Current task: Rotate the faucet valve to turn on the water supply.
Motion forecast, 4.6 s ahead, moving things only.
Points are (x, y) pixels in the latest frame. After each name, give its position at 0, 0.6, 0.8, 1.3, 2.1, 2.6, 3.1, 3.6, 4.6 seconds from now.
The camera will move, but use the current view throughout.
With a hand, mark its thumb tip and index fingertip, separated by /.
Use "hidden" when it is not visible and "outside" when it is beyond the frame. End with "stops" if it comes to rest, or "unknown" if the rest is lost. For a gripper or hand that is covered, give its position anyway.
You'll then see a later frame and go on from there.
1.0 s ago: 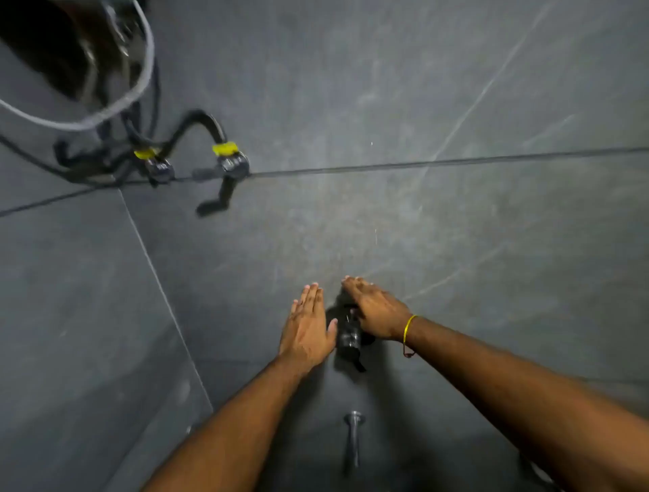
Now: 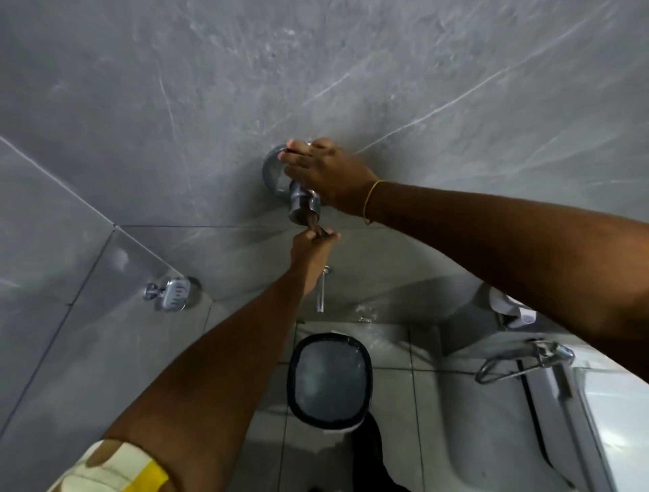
left hand: (340, 236)/(334, 234) (313, 260)/(315, 245) (312, 261)/(307, 228) (330, 253)/(312, 225) (328, 258)/(310, 225) (329, 259)/(311, 223) stops
right hand: (303, 176)/(294, 173) (310, 177)/(295, 169) (308, 173)/(295, 167) (309, 174)/(293, 162) (311, 175)/(293, 163) (311, 178)/(294, 162) (307, 178)/(306, 169) (302, 179)/(304, 174) (298, 172)/(307, 178)

